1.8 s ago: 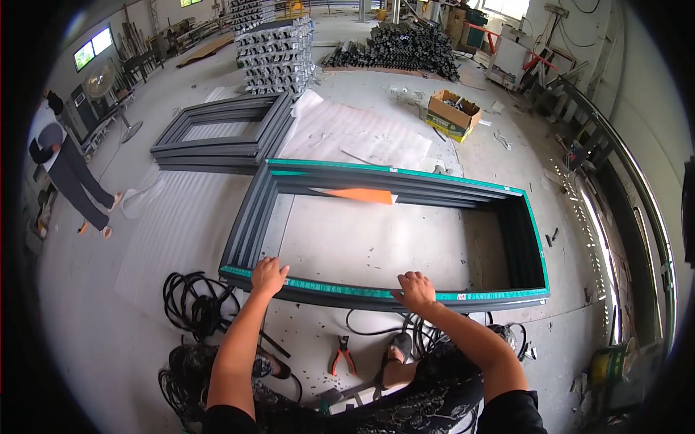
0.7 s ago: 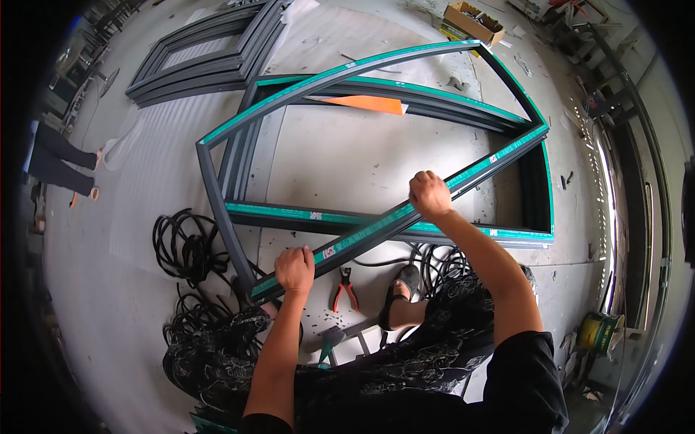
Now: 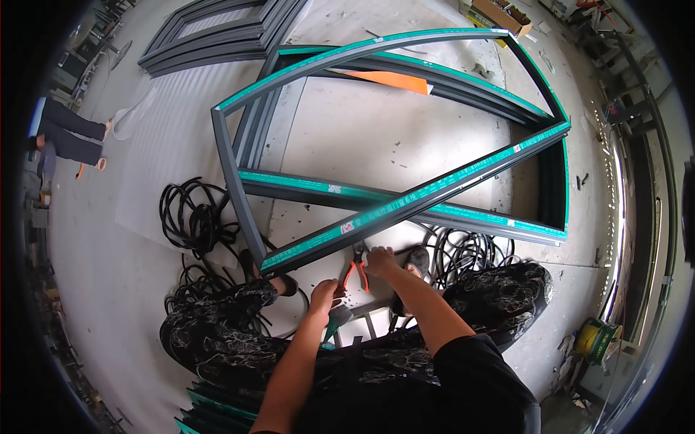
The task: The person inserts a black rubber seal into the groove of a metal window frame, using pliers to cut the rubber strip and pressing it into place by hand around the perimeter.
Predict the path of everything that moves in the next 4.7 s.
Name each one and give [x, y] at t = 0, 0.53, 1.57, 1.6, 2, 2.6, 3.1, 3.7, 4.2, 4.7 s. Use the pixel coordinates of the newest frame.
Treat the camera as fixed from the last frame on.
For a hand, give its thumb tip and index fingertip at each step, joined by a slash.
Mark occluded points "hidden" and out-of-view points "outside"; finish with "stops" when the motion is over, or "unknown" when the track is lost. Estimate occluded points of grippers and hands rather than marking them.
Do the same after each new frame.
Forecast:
orange-handled pliers: [357, 268] [357, 268] [383, 281] [389, 274] [412, 232] [330, 359] [322, 377] [333, 332] [335, 316] [326, 356]
black rubber seal strip: [367, 252] [321, 296] [259, 283] [261, 279] [293, 293] [295, 319] [284, 323] [319, 324] [315, 328] [304, 326]
left hand: [334, 281]/[340, 284] [311, 272]/[323, 280] [247, 276]/[263, 270] [250, 275]/[269, 269] [293, 302]/[296, 285] [292, 334]/[301, 325] [285, 338]/[284, 331] [307, 347]/[304, 339] [305, 343]/[315, 344] [296, 344]/[295, 340]
right hand: [366, 269]/[372, 261] [331, 326]/[336, 324] [384, 262]/[395, 262] [392, 257]/[401, 259] [422, 221]/[418, 223] [332, 351]/[319, 340] [337, 389]/[330, 348] [331, 316]/[326, 302] [334, 300]/[324, 272] [334, 355]/[341, 346]

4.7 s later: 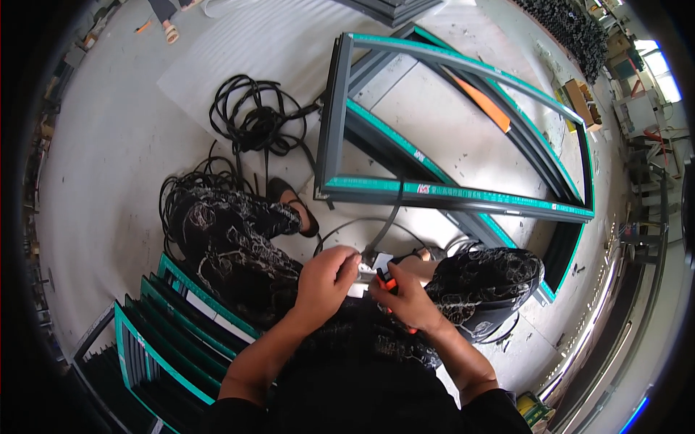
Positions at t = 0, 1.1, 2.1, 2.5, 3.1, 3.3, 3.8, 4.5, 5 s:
orange-handled pliers: [388, 282] [384, 282] [398, 215] [392, 213] stops
black rubber seal strip: [371, 247] [372, 255] [314, 226] [316, 206] [318, 217] [328, 204] [321, 207] [322, 215] [319, 219]
left hand: [358, 261]/[355, 257] [357, 269]/[355, 263] [314, 217]/[322, 218] [300, 174]/[309, 174] [305, 195]/[308, 203] [307, 215]/[312, 209] [312, 181]/[306, 191] [320, 187]/[312, 181] [317, 194]/[313, 192]
right hand: [374, 292]/[383, 286] [379, 289]/[387, 277] [376, 235]/[382, 220] [325, 225]/[319, 231] [331, 220]/[327, 229] [342, 209]/[335, 218] [337, 220]/[329, 231] [323, 230]/[324, 232] [323, 236]/[320, 238]

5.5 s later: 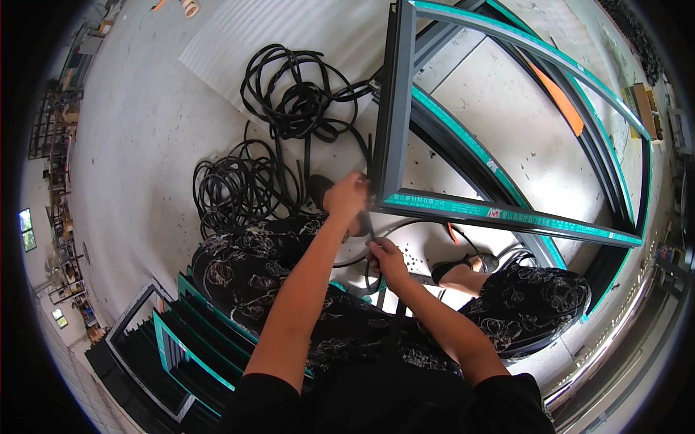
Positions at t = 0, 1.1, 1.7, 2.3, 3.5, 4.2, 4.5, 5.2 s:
black rubber seal strip: [370, 225] [370, 229] [377, 227] [380, 221] [388, 216] stops
left hand: [365, 184]/[361, 183] [372, 183]/[369, 183] [372, 191]/[370, 194] [369, 197]/[371, 201] [371, 136]/[374, 137] [377, 133]/[375, 134] [374, 133]/[370, 135] [375, 140]/[377, 144]
right hand: [372, 244]/[368, 244] [372, 244]/[366, 246] [385, 240]/[379, 242] [388, 232]/[384, 235] [405, 224]/[405, 219] stops

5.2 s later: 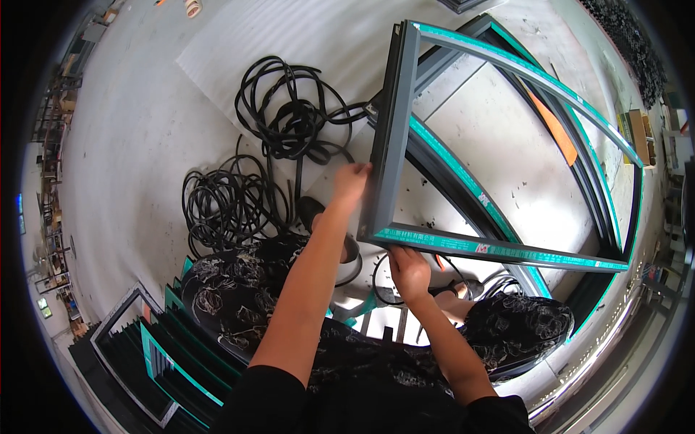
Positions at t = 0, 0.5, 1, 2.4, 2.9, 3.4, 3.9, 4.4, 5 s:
black rubber seal strip: [378, 245] [378, 243] [375, 242] [376, 239] [378, 238] [390, 239] [476, 256] [476, 263] [476, 256]
left hand: [367, 166]/[368, 169] [364, 182]/[365, 186] [358, 196]/[358, 198] [361, 218]/[358, 218] [363, 230]/[363, 230] [372, 231]/[368, 229] [371, 231]/[369, 233] [365, 236]/[366, 235] [364, 232]/[358, 232]
right hand: [393, 256]/[393, 249] [392, 254]/[393, 249] [392, 252]/[394, 250] [394, 252]/[395, 252] [393, 250]/[393, 248] [411, 257]/[406, 249] [557, 266]/[557, 260] [544, 278]/[544, 278] [547, 272]/[545, 275]

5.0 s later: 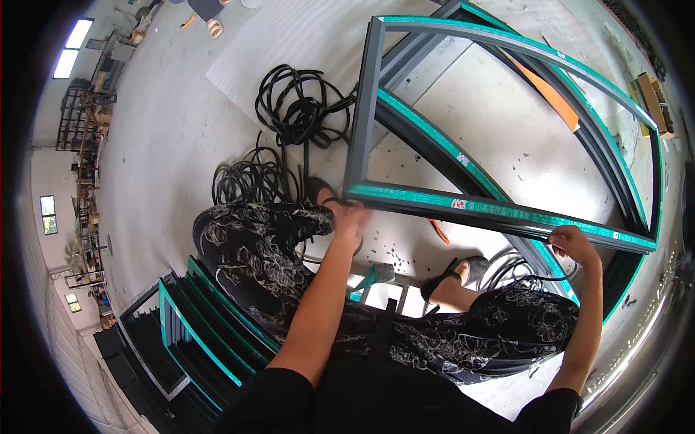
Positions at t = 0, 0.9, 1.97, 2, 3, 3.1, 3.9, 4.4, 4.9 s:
black rubber seal strip: [467, 224] [474, 227] [487, 231] [488, 231] [515, 231] [517, 232] [523, 236] [518, 232] [501, 227]
left hand: [361, 206]/[355, 205] [384, 209]/[377, 210] [408, 215]/[404, 211] [410, 214]/[406, 211] [434, 212]/[434, 209] [435, 213]/[434, 211] [460, 221]/[460, 218] [465, 224]/[462, 220] [385, 209]/[381, 207]
right hand: [551, 241]/[550, 246] [546, 243]/[546, 244] [542, 242]/[541, 243] [541, 241]/[541, 243] [560, 251]/[564, 246] [562, 253]/[564, 250] [558, 256]/[559, 256] [559, 251]/[560, 250] [561, 242]/[564, 240]

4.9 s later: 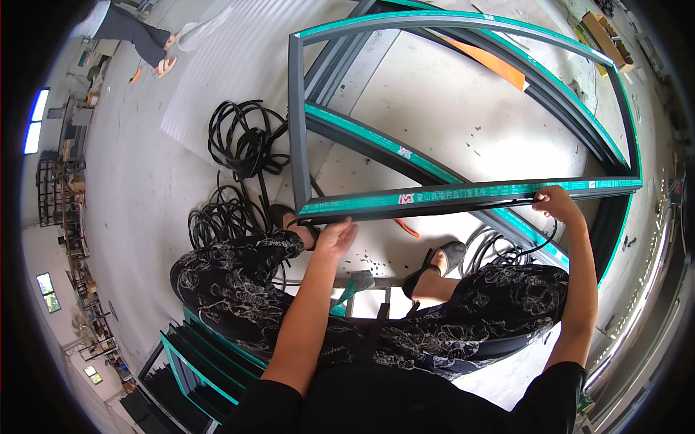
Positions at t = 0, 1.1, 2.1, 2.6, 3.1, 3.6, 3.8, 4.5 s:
grey metal window frame with green tape: [483, 195] [481, 194] [434, 175] [444, 173] [448, 176] [447, 176] [451, 178] [454, 179]
black rubber seal strip: [467, 209] [462, 209] [418, 186] [439, 187] [484, 199] [486, 201] [489, 205] [496, 224]
left hand: [348, 219]/[344, 218] [327, 220]/[326, 221] [276, 160]/[281, 164] [381, 175]/[381, 180] [368, 174]/[370, 175] [375, 176]/[371, 175] [378, 178]/[377, 178] [376, 177]/[378, 177]
right hand: [535, 208]/[539, 205] [528, 203]/[530, 171] [468, 196]/[479, 179] [497, 215]/[492, 190] [577, 237]/[579, 230] [571, 226]/[572, 224] [569, 236]/[569, 236] [578, 242]/[577, 255]

